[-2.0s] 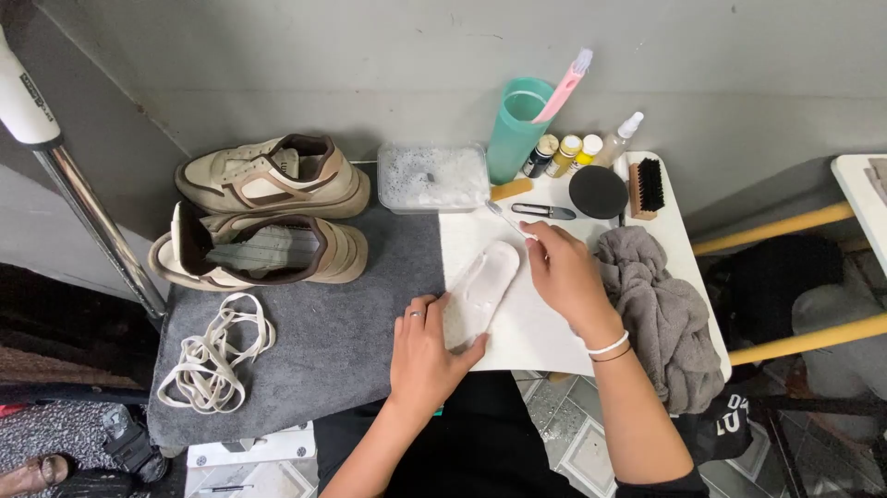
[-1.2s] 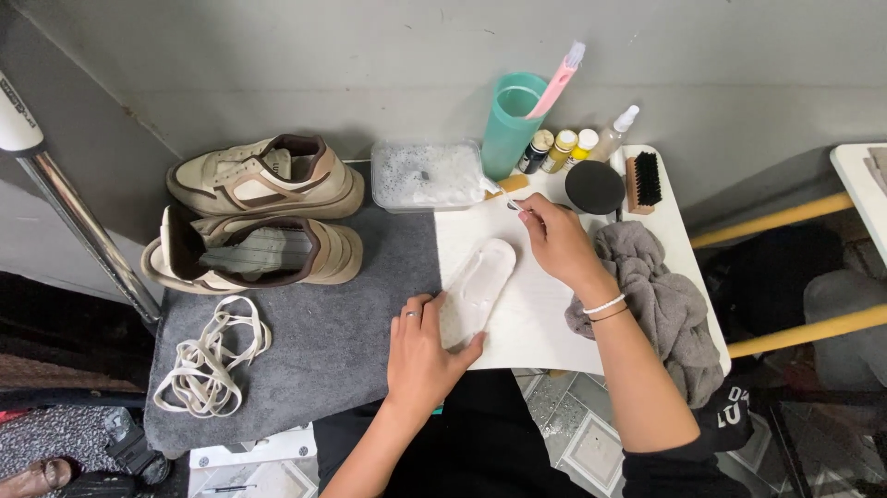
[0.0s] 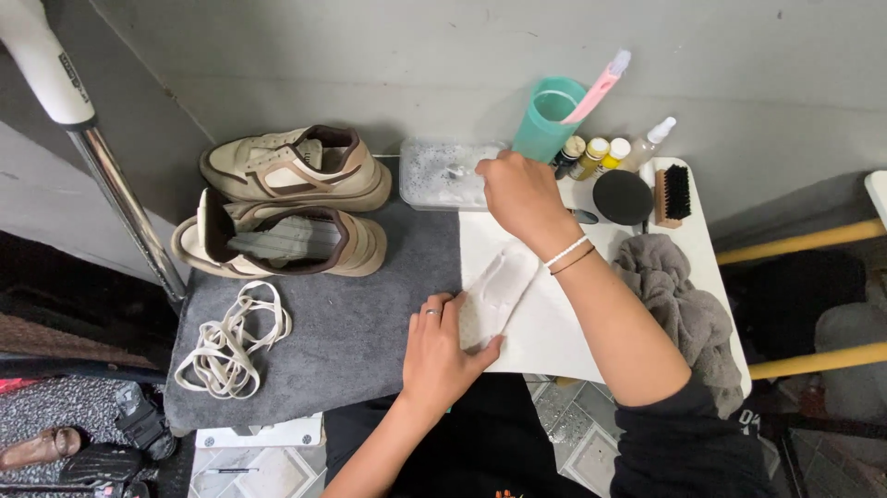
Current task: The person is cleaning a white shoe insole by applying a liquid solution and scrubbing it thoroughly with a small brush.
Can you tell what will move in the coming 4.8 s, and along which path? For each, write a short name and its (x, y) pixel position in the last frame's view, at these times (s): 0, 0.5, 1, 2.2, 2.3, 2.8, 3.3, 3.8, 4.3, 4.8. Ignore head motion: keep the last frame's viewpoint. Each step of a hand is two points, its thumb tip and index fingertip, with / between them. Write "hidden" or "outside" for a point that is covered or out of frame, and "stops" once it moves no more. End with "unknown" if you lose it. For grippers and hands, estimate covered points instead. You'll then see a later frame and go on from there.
small white toothbrush: (475, 173) (538, 234) (531, 279) (533, 286) (517, 302) (525, 294) (544, 292) (540, 305) (544, 299) (558, 280)
right hand: (493, 180)/(481, 183) (557, 256)/(542, 243) (546, 291)/(529, 287) (545, 302)/(531, 303) (528, 312)/(515, 314) (537, 311)/(519, 310) (554, 312)/(539, 309) (551, 325)/(529, 321) (557, 318)/(537, 315) (569, 298)/(554, 294)

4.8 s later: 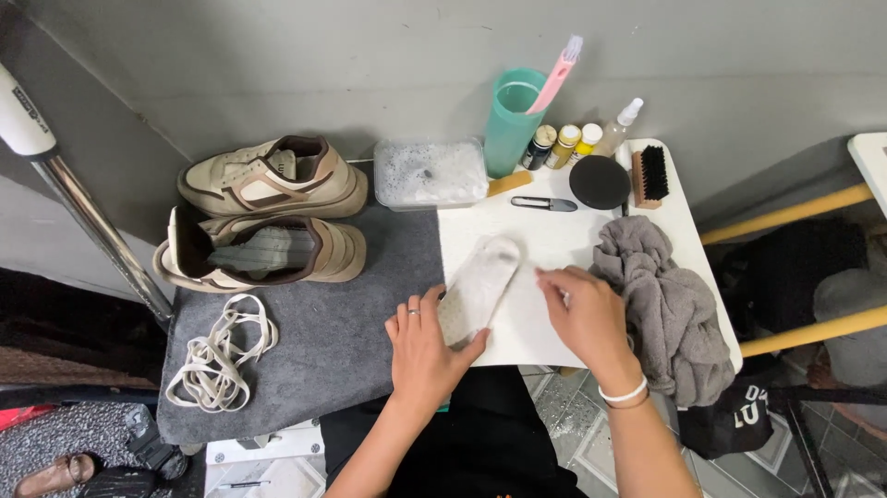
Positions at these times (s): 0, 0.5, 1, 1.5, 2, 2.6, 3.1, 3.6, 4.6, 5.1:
small white toothbrush: (535, 270) (521, 278) (535, 262) (519, 274) (527, 261) (521, 260) (525, 252) (519, 262) (525, 273) (528, 271)
right hand: (547, 287)/(533, 284) (530, 291)/(523, 291) (543, 278)/(539, 274) (526, 284)/(519, 285) (537, 274)/(529, 273) (525, 271)/(526, 273) (534, 264)/(531, 264) (526, 272)/(521, 277) (528, 285)/(529, 287) (533, 285)/(529, 284)

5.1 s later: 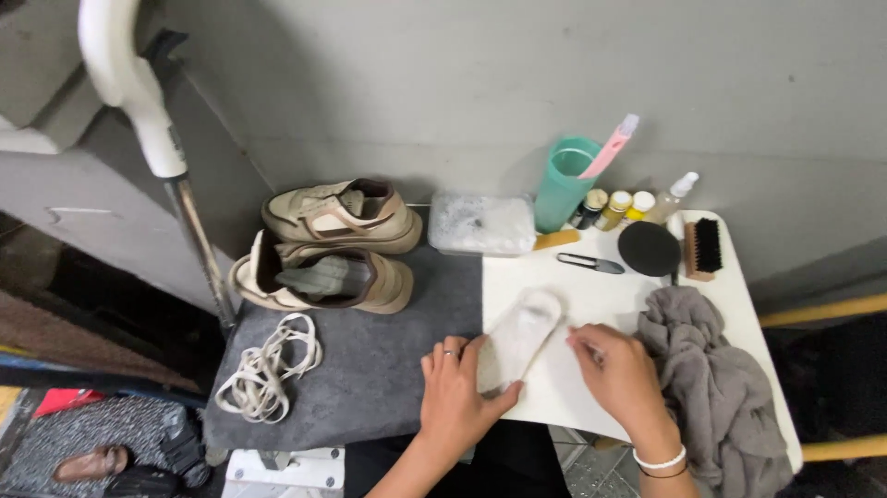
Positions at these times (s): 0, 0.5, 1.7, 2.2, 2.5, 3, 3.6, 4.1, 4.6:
small white toothbrush: (568, 329) (576, 320) (584, 328) (581, 319) (582, 314) (570, 320) (571, 324) (559, 339) (543, 366)
right hand: (573, 344)/(569, 343) (580, 336)/(577, 334) (593, 343)/(584, 337) (591, 335)/(581, 329) (590, 329)/(583, 322) (577, 334)/(575, 339) (580, 336)/(574, 348) (570, 352)/(562, 361) (557, 384)/(546, 391)

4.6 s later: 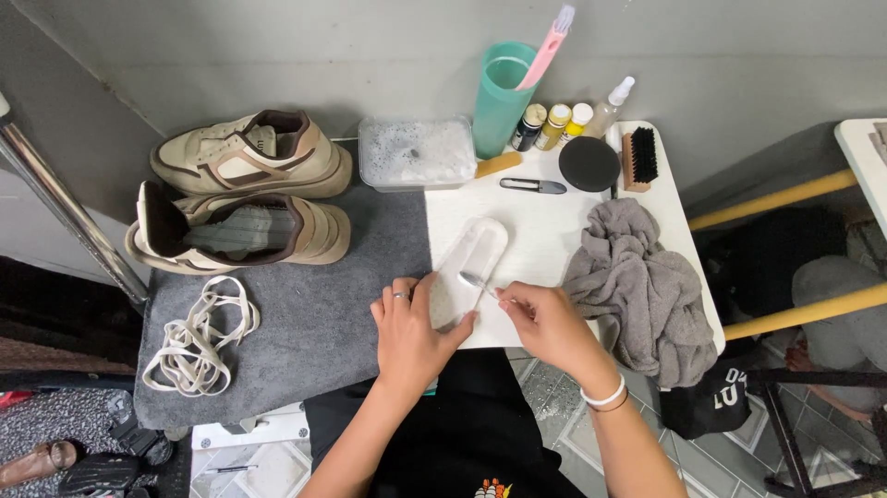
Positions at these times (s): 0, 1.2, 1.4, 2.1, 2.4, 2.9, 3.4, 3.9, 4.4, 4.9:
small white toothbrush: (495, 292) (509, 289) (503, 301) (515, 251) (496, 283) (498, 293) (506, 248) (486, 285) (502, 245) (450, 195)
right hand: (509, 307)/(499, 315) (522, 301)/(513, 312) (520, 318)/(513, 329) (527, 265)/(515, 269) (508, 295)/(496, 301) (508, 296)/(493, 300) (515, 261)/(506, 263) (496, 295)/(492, 309) (508, 252)/(497, 253) (461, 209)/(457, 203)

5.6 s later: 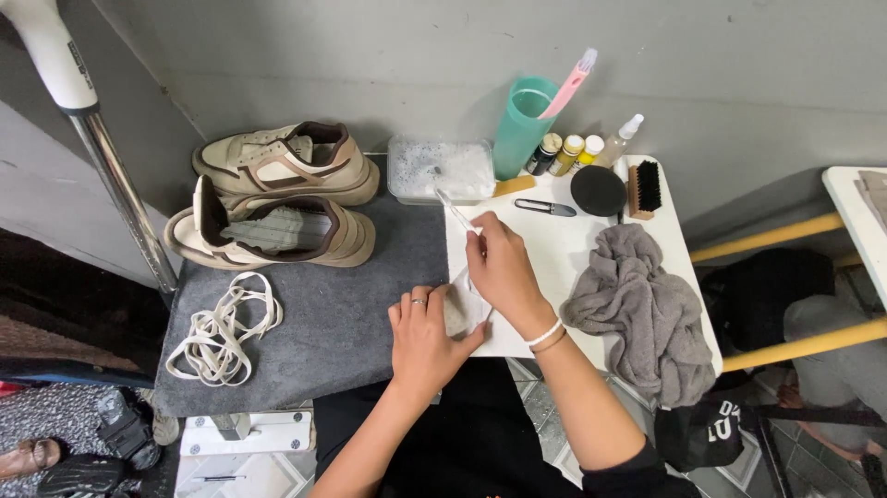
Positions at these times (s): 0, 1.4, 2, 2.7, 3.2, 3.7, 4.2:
small white toothbrush: (467, 224) (469, 236) (468, 170) (471, 170) (530, 251) (536, 270) (534, 286)
right hand: (472, 235)/(472, 227) (475, 246)/(478, 252) (482, 177)/(486, 194) (483, 176)/(477, 182) (542, 263)/(530, 251) (550, 281)/(539, 287) (542, 299)/(528, 300)

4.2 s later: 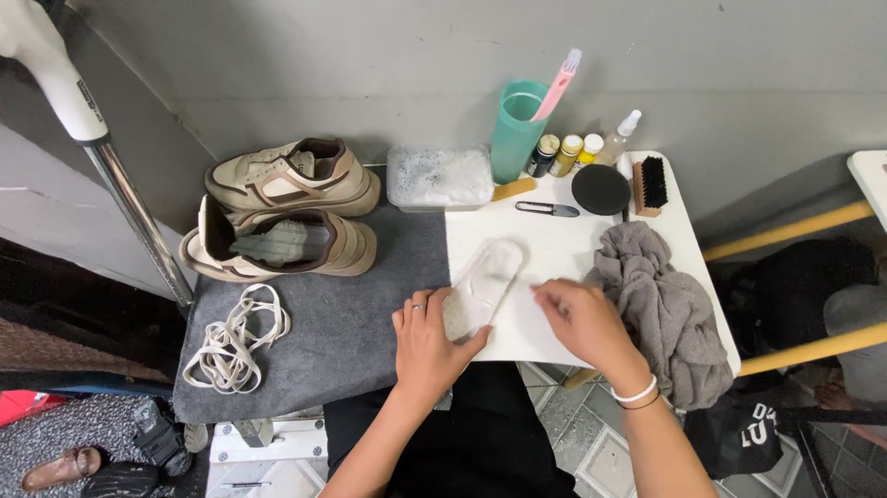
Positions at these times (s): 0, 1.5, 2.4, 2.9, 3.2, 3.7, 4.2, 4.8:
small white toothbrush: (532, 288) (528, 286) (533, 270) (534, 258) (531, 257) (515, 267) (516, 264) (504, 278)
right hand: (540, 300)/(527, 301) (534, 302)/(530, 298) (537, 283)/(530, 274) (545, 273)/(537, 269) (541, 270)/(534, 265) (526, 276)/(517, 278) (527, 275)/(516, 277) (516, 288)/(503, 289)

